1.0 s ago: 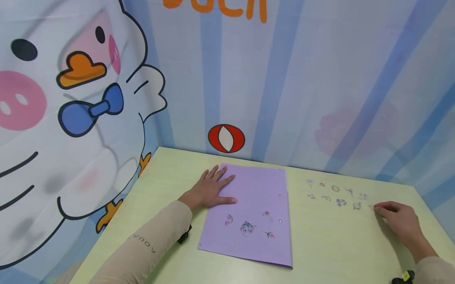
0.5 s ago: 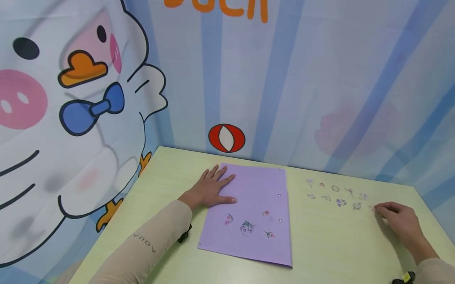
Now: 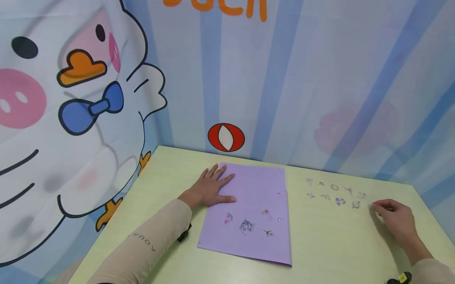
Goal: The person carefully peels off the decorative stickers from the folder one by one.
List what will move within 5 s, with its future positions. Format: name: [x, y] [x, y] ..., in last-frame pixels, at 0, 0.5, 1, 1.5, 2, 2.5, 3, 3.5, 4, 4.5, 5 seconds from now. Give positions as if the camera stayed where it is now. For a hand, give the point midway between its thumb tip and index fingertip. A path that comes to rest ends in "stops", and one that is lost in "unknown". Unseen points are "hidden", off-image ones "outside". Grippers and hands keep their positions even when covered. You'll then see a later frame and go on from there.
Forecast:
small pink flower sticker: [266, 213] [266, 213] [266, 213] [266, 213] [266, 213] [266, 213] [265, 213] [266, 213] [269, 211] [278, 203] [300, 193]
right hand: [362, 199] [338, 195] [309, 192] [290, 196] [277, 201] [266, 205] [262, 208] [264, 208] [266, 205] [276, 196] [296, 190]

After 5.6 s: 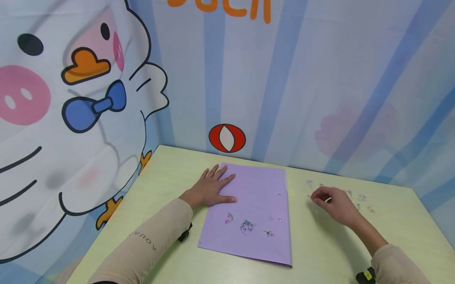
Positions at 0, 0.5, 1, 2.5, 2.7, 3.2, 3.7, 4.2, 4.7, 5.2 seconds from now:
small pink flower sticker: [310, 197] [313, 204] [313, 204] hidden hidden [313, 207] stops
right hand: [305, 194] [307, 200] [307, 199] [276, 197] [270, 196] [257, 196] [242, 202] [231, 207] [230, 210] [230, 211]

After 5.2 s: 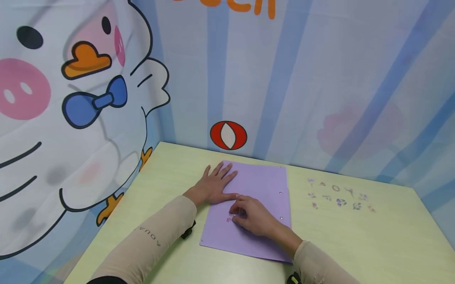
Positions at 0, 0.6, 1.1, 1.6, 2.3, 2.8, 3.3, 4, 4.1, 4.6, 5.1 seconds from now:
pink floral sprig sticker: [230, 218] [231, 217] [231, 217] [233, 216] [233, 216] [234, 211] [255, 203] [298, 194] [302, 194] [318, 195] [326, 202]
right hand: [231, 209] [233, 208] [235, 208] [236, 205] [237, 206] [236, 205] [256, 196] [295, 188] [299, 188] [314, 189] [323, 196]

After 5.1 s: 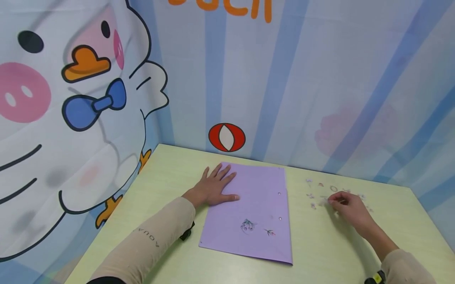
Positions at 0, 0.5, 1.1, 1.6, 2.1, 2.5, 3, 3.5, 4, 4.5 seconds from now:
right hand: [321, 196] [319, 200] [319, 200] [314, 197] [289, 195] [270, 200] [251, 209] [246, 214] stops

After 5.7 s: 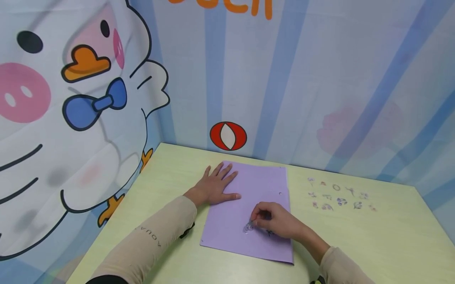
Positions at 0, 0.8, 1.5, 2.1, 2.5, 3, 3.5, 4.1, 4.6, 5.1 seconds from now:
large green and purple bouquet sticker: [250, 226] [260, 213] [277, 198] [295, 195] [311, 197] [329, 197] [345, 206] [345, 214] stops
right hand: [250, 215] [260, 205] [276, 195] [292, 192] [307, 191] [325, 190] [339, 199] [340, 206] stops

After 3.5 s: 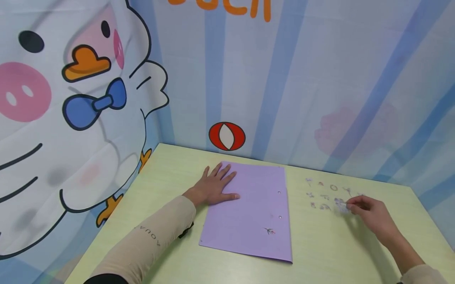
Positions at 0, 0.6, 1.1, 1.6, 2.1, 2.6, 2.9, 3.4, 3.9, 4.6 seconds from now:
right hand: [337, 199] [337, 205] [337, 205] [338, 206] [333, 197] [308, 192] [293, 196] [274, 207] [266, 220] [264, 226]

